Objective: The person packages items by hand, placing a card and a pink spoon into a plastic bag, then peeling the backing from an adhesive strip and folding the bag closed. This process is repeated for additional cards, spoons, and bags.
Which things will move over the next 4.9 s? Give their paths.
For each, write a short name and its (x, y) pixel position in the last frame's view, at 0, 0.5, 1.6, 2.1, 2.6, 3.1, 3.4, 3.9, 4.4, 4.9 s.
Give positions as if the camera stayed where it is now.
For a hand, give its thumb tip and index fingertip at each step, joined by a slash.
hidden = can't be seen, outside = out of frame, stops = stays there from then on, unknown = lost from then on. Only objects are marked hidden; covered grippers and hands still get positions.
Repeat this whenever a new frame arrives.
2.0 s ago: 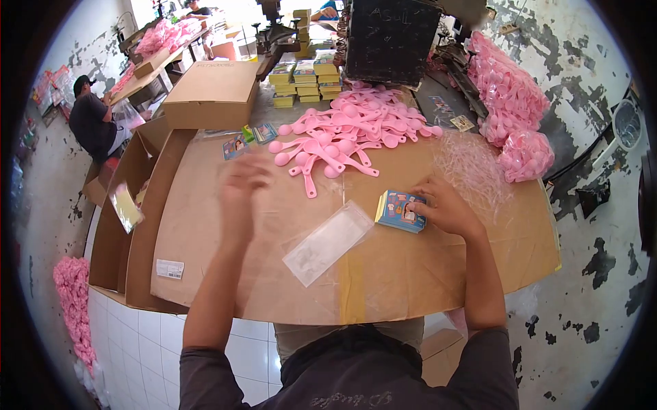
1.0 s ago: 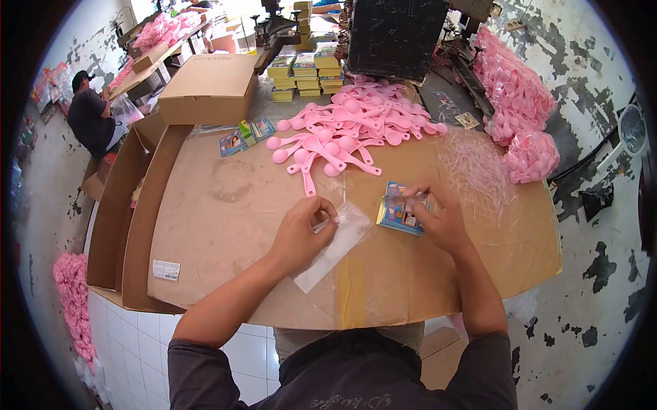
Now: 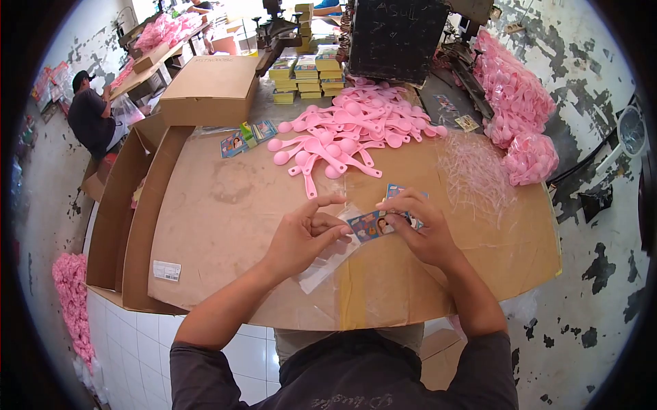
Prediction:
clear plastic bag: (337, 238) (339, 245) (345, 251) (342, 244) (353, 250) (348, 263) (350, 264) (348, 254) (352, 248) (361, 247)
blue picture card with yellow back: (371, 225) (341, 250) (345, 255) (349, 246) (354, 253) (349, 266) (350, 269) (348, 260) (352, 252) (361, 247)
pink plastic spoon: (355, 163) (355, 163) (350, 240) (351, 250) (356, 267) hidden hidden hidden hidden (360, 271)
left hand: (345, 230)/(343, 202) (341, 230)/(343, 207) (347, 231)/(352, 221) (340, 225)/(349, 201) (345, 232)/(358, 216) (341, 235)/(344, 212) (343, 236)/(354, 211) (336, 221)/(344, 199) (331, 214)/(344, 200) (345, 225)/(352, 213)
right hand: (387, 220)/(383, 198) (370, 222)/(365, 217) (368, 226)/(349, 206) (368, 228)/(365, 227) (366, 217)/(362, 208) (355, 227)/(352, 209) (372, 199)/(373, 191) (498, 159)/(500, 143) (366, 240)/(358, 218) (377, 231)/(368, 219)

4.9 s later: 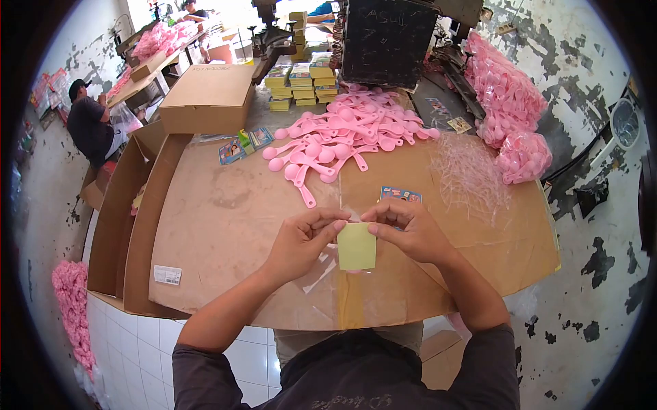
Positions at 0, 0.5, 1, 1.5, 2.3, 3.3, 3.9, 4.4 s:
clear plastic bag: (356, 246) (359, 248) (358, 247) (358, 245) (162, 145) (161, 192) (162, 184) hidden
blue picture card with yellow back: (356, 246) (359, 252) (358, 249) (358, 244) (159, 146) (161, 192) (162, 184) hidden
pink plastic spoon: (356, 270) (356, 276) (357, 275) (356, 273) (179, 135) hidden hidden hidden
clear plastic bag: hidden hidden hidden hidden hidden (331, 249) (316, 271) (316, 271)
blue picture card with yellow back: (400, 197) (400, 197) (400, 197) (400, 197) (400, 197) (363, 247) (347, 274) (352, 271)
stack of clear plastic bags: (319, 269) (319, 269) (319, 269) (319, 269) (319, 269) (328, 261) (348, 269) (348, 269)
left hand: (340, 226)/(347, 214) (334, 233)/(344, 223) (330, 222)/(343, 224) (338, 230)/(347, 218) (178, 164)/(189, 144) (327, 219)/(326, 204) (157, 188)/(148, 188) (263, 218)/(260, 199)
right hand: (371, 230)/(362, 219) (376, 223)/(367, 221) (376, 228)/(371, 223) (373, 229)/(366, 211) (414, 195)/(414, 174) (383, 240)/(379, 235) (363, 265)/(358, 260) (368, 262)/(358, 254)

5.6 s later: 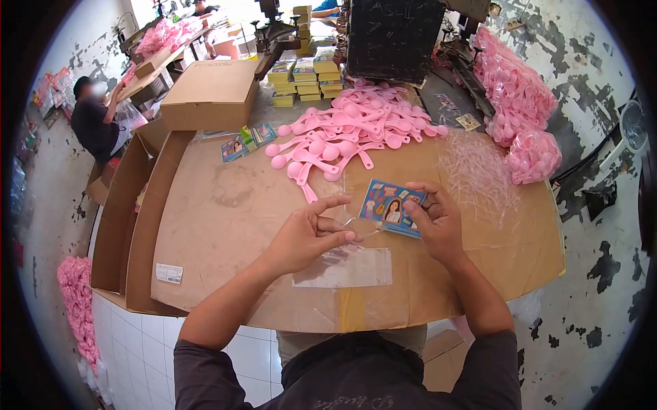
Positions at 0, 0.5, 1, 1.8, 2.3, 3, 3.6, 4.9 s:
clear plastic bag: (344, 238) (345, 249) (330, 245) (338, 262) (341, 252) (339, 256) (345, 265) (347, 270)
blue picture card with yellow back: (391, 205) (370, 230) (334, 245) (341, 261) (339, 254) (340, 257) (346, 266) (348, 274)
pink plastic spoon: hidden hidden hidden hidden (368, 177) (382, 221) (350, 255) hidden
left hand: (351, 236)/(348, 202) (358, 248)/(360, 209) (338, 229)/(339, 200) (349, 247)/(353, 230) (345, 233)/(350, 220) (346, 236)/(350, 214) (351, 246)/(359, 221) (341, 244)/(344, 209)
right hand: (405, 204)/(405, 185) (386, 223)/(386, 205) (358, 211)/(352, 202) (369, 168)/(370, 147) (378, 183)/(379, 171) (392, 221)/(387, 215) (363, 219)/(326, 208) (355, 221)/(347, 208)

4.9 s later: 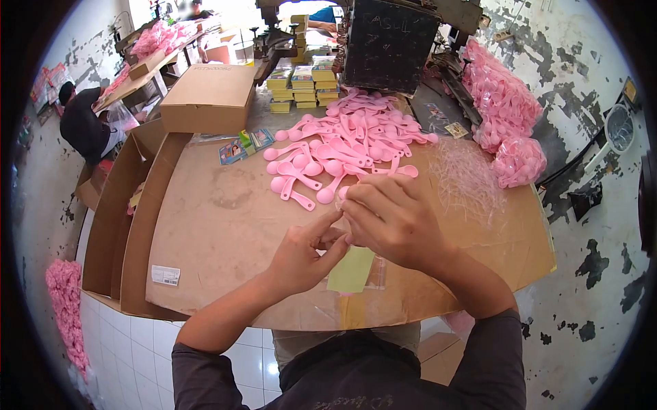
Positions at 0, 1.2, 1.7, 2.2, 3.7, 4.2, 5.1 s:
clear plastic bag: (351, 264) (351, 247) (360, 248) (362, 252) hidden hidden hidden
blue picture card with yellow back: (351, 270) (351, 251) (360, 247) (362, 252) hidden hidden hidden
clear plastic bag: hidden hidden hidden hidden (361, 268) (341, 253) (344, 231)
stack of clear plastic bags: (374, 273) (374, 273) (374, 273) (374, 273) (374, 273) (336, 260) (334, 268)
left hand: (345, 241)/(346, 207) (340, 222)/(343, 196) (343, 227)/(351, 216) (340, 228)/(353, 221) (352, 262)/(358, 241) (338, 239)/(338, 225) (341, 228)/(339, 206)
right hand: (359, 217)/(353, 204) (368, 245)/(358, 221) (375, 223)/(368, 218) (384, 228)/(374, 225) (410, 214)/(411, 203) (414, 204)/(414, 195) (404, 209)/(399, 198)

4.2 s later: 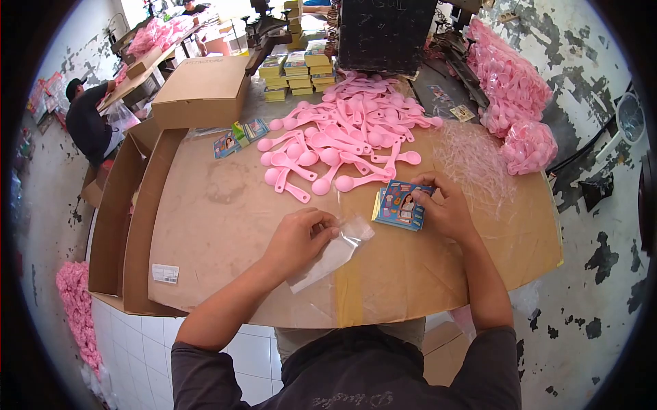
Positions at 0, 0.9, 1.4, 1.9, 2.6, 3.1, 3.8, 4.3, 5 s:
clear plastic bag: (337, 248) (337, 226) (336, 251) (333, 245) (332, 251) (332, 269) (342, 250) (336, 264) (334, 247)
blue picture card with yellow back: (404, 203) (390, 204) (362, 234) (333, 244) (332, 253) (334, 274) (343, 256) (336, 267) (334, 252)
pink plastic spoon: hidden hidden hidden (363, 179) (368, 217) (333, 265) hidden hidden hidden
stack of clear plastic bags: (326, 259) (311, 275) stops
left hand: (333, 234)/(334, 218) (334, 224)/(332, 199) (349, 241)/(350, 210) (336, 226)/(340, 202) (338, 227)/(345, 213) (339, 245)/(353, 229) (336, 237)/(345, 208) (335, 239)/(329, 194) (325, 223)/(331, 193)
right hand: (416, 195)/(416, 184) (402, 202)/(397, 189) (377, 221)/(375, 204) (372, 168)/(374, 161) (380, 210)/(372, 201) (361, 247)/(341, 235) (362, 215)/(354, 201) (344, 216)/(344, 200) (490, 157)/(486, 140)

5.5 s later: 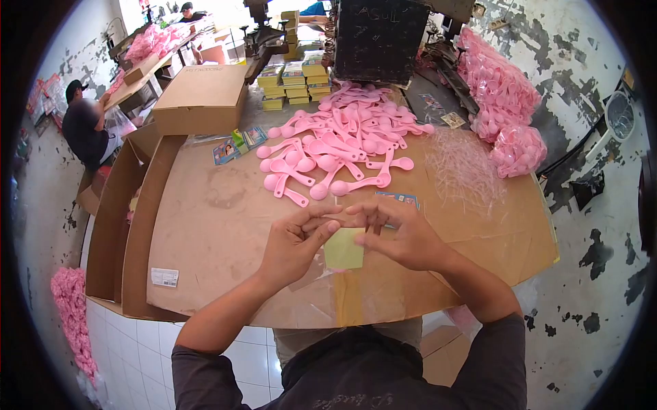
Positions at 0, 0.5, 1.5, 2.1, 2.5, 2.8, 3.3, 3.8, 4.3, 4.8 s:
clear plastic bag: (344, 245) (353, 245) (356, 252) (348, 234) (343, 228) (353, 219) (344, 224) stops
blue picture card with yellow back: (344, 248) (353, 244) (356, 250) (349, 232) (344, 224) (352, 216) (345, 221) stops
pink plastic spoon: hidden (352, 270) (353, 279) (354, 264) (344, 261) (359, 249) (331, 254) (329, 258) (330, 255) (328, 251)
left hand: (335, 224)/(340, 207) (333, 226)/(340, 214) (336, 231)/(345, 221) (336, 229)/(338, 199) (330, 218)/(329, 195) (342, 234)/(338, 196) (339, 240)/(329, 192) (339, 243)/(336, 193) (341, 239)/(331, 193) (337, 234)/(330, 191)
right hand: (359, 239)/(350, 212) (367, 220)/(360, 214) (371, 232)/(364, 224) (370, 235)/(359, 211) (374, 229)/(361, 209) (375, 220)/(367, 206) (376, 230)/(365, 221) (374, 237)/(369, 227) (363, 240)/(369, 223) (376, 224)/(371, 216)

